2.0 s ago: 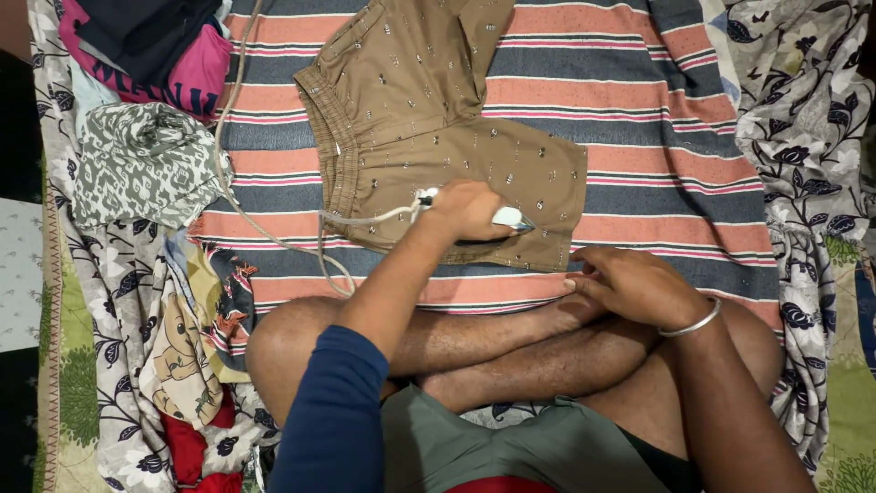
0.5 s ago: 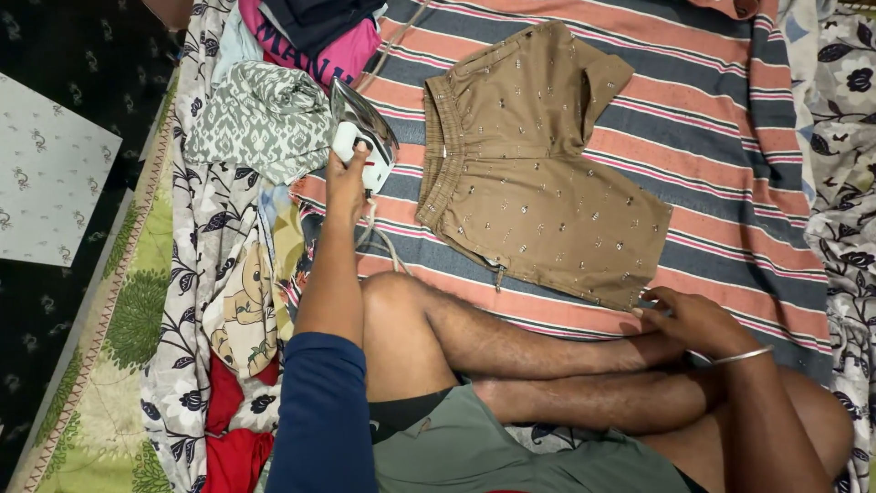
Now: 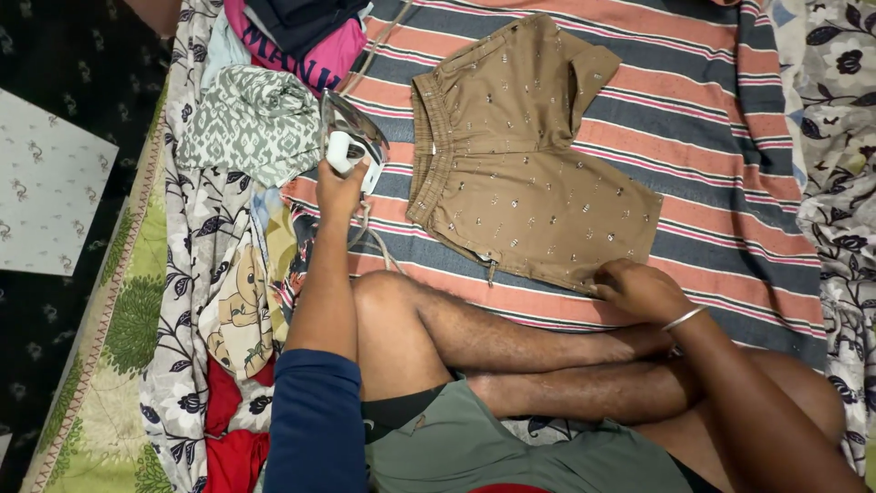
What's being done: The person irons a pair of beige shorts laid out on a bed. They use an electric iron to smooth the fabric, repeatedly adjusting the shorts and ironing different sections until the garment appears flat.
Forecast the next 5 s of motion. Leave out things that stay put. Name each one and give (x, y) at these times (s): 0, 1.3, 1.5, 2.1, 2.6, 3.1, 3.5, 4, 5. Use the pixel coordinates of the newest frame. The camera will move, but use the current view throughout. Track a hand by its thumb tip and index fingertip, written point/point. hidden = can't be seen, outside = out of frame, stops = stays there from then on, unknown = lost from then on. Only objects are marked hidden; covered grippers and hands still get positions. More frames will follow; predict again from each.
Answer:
white electric iron: (353, 144) (370, 114) (368, 114) (352, 153) (357, 139) stops
beige patterned shorts: (531, 155) (531, 155) (531, 155) (531, 155) (531, 155) (531, 155) (542, 149) (546, 149) (511, 197)
left hand: (367, 161)/(341, 159) (377, 99)/(355, 93) (372, 111)/(354, 99) (364, 174)/(353, 171) (371, 159)/(357, 156) (374, 158)/(335, 156) (453, 246)/(459, 215) (455, 219)/(460, 208) (421, 254)/(423, 245)
right hand: (595, 289)/(601, 273) (594, 283)/(605, 272) (590, 282)/(603, 272) (592, 291)/(603, 274) (595, 291)/(604, 277) (592, 286)/(604, 277) (610, 281)/(607, 274) (672, 256)/(678, 246) (566, 161)/(563, 147)

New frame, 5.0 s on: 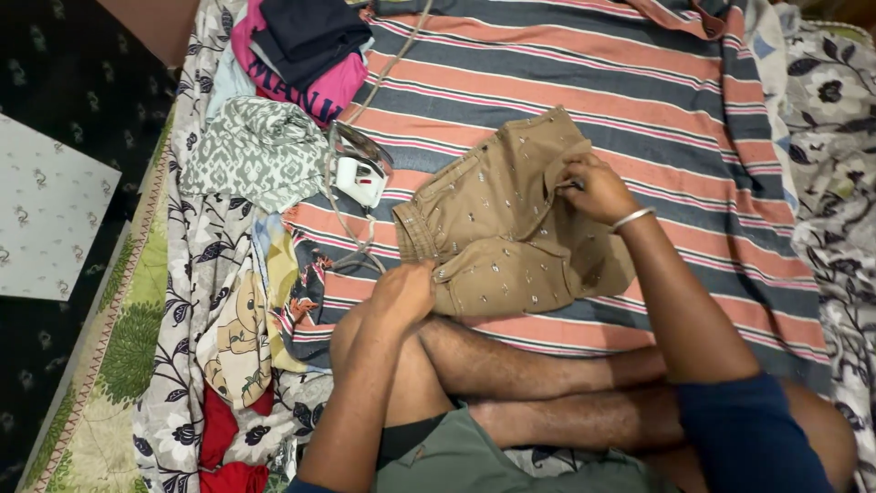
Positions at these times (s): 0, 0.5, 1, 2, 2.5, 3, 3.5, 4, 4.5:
beige patterned shorts: (513, 226) (518, 229) (532, 238) (536, 209) (620, 227) (580, 210) (559, 202) (556, 194) (553, 194)
left hand: (426, 280)/(427, 271) (430, 278)/(426, 274) (436, 265)/(427, 259) (448, 207)/(440, 195) (477, 200)/(466, 200) (497, 175)/(469, 142) (506, 212)/(490, 185) (469, 151)/(438, 133) (459, 149)/(444, 145)
right hand: (565, 192)/(562, 179) (603, 224)/(608, 216) (693, 233)/(688, 236) (616, 154)/(625, 159) (834, 196)/(812, 203) (709, 171)/(726, 169) (598, 224)/(609, 194) (650, 137)/(676, 130) (674, 111)/(678, 120)

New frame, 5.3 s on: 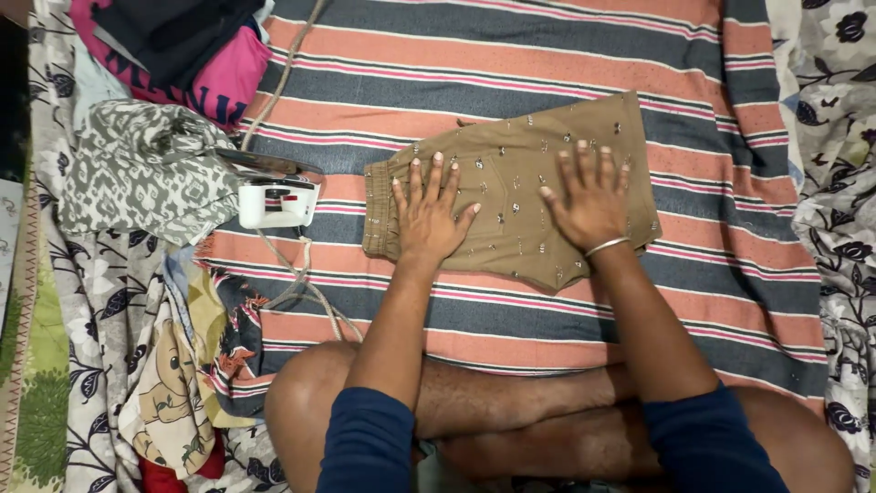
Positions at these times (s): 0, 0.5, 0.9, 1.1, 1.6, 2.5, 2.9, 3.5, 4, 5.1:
white electric iron: (276, 193) (276, 193) (282, 190) (270, 183) (395, 226) (453, 246) (481, 248) (505, 249) (512, 248) (593, 249)
left hand: (476, 207)/(455, 164) (386, 241)/(369, 241) (296, 209)/(273, 212) (278, 198)/(264, 195) (433, 241)/(410, 222) (495, 267)/(476, 242) (519, 270)/(503, 245) (539, 268)/(520, 242) (542, 264)/(520, 237) (631, 267)/(604, 246)
right hand: (540, 193)/(561, 150) (588, 245)/(613, 202) (597, 314)/(610, 270) (600, 311)/(611, 269) (602, 308)/(611, 266) (605, 303)/(613, 262) (608, 300)/(618, 262) (644, 249)/(650, 252) (652, 260)/(642, 250) (692, 237)/(695, 225)

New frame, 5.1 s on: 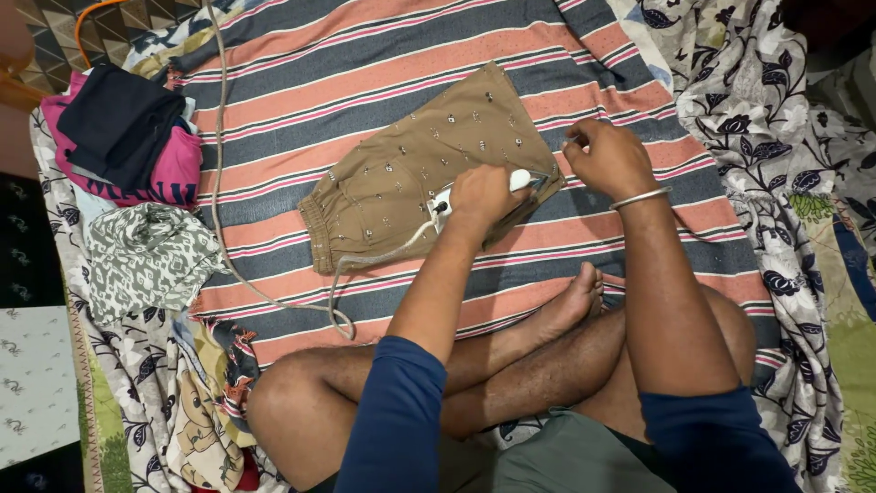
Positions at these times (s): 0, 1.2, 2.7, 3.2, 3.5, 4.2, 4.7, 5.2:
white electric iron: (487, 193) (492, 178) (469, 144) (475, 200) (467, 201) (413, 165) (458, 206) (500, 189)
left hand: (530, 195)/(506, 186) (526, 167)/(500, 163) (506, 135)/(481, 125) (513, 197)/(490, 180) (504, 199)/(478, 188) (438, 140)/(413, 142) (498, 200)/(474, 185) (538, 189)/(516, 173)
right hand: (568, 147)/(572, 135) (570, 140)/(576, 130) (557, 152)/(563, 136) (560, 160)/(565, 143) (562, 165)/(564, 146) (549, 162)/(557, 146) (549, 162)/(556, 145) (559, 160)/(565, 142)

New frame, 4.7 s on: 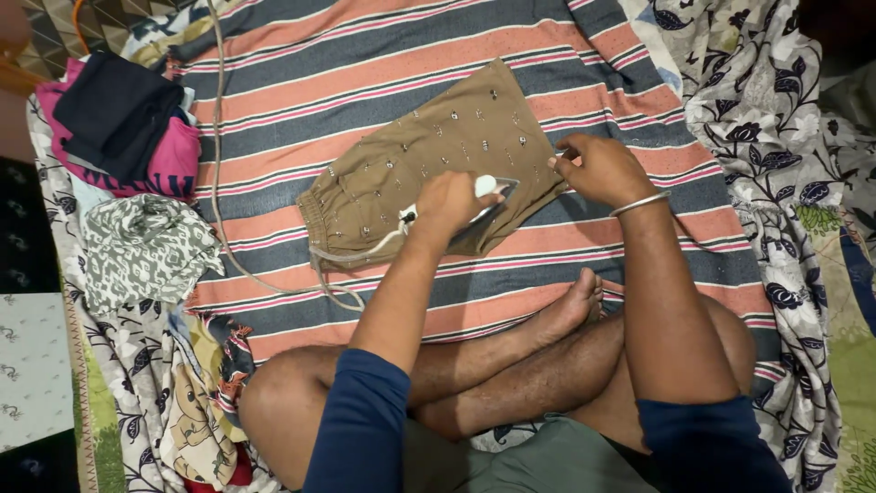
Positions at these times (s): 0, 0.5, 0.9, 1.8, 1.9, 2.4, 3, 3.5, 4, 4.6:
white electric iron: (460, 204) (502, 188) (484, 198) (375, 209) (377, 198) (398, 176) (446, 156) (468, 141) (481, 170) (488, 192)
left hand: (500, 200)/(476, 184) (541, 190)/(520, 174) (519, 198)/(497, 183) (369, 172)/(363, 193) (374, 161)/(363, 180) (405, 139)/(388, 151) (450, 115)/(436, 137) (476, 102)/(458, 110) (508, 151)/(487, 139) (510, 181)/(499, 166)

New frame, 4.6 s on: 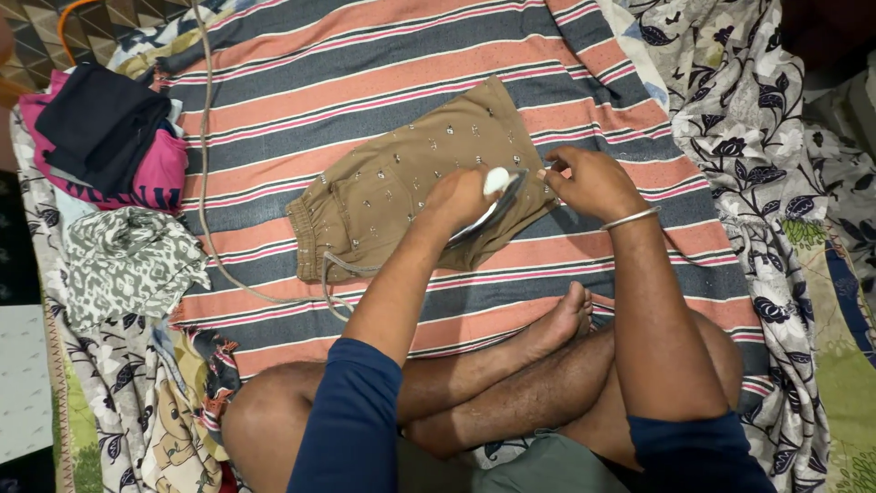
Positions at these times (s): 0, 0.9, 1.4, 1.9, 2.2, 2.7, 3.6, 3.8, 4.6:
white electric iron: (478, 203) (488, 177) (487, 209) (444, 192) (483, 214) (475, 197) (373, 236) (373, 247) (484, 215)
left hand: (499, 192)/(488, 177) (512, 161)/(497, 149) (515, 196)/(499, 183) (454, 166)/(437, 167) (505, 207)/(496, 189) (502, 182)/(485, 170) (389, 225)/(373, 214) (392, 236)/(375, 223) (511, 217)/(498, 202)

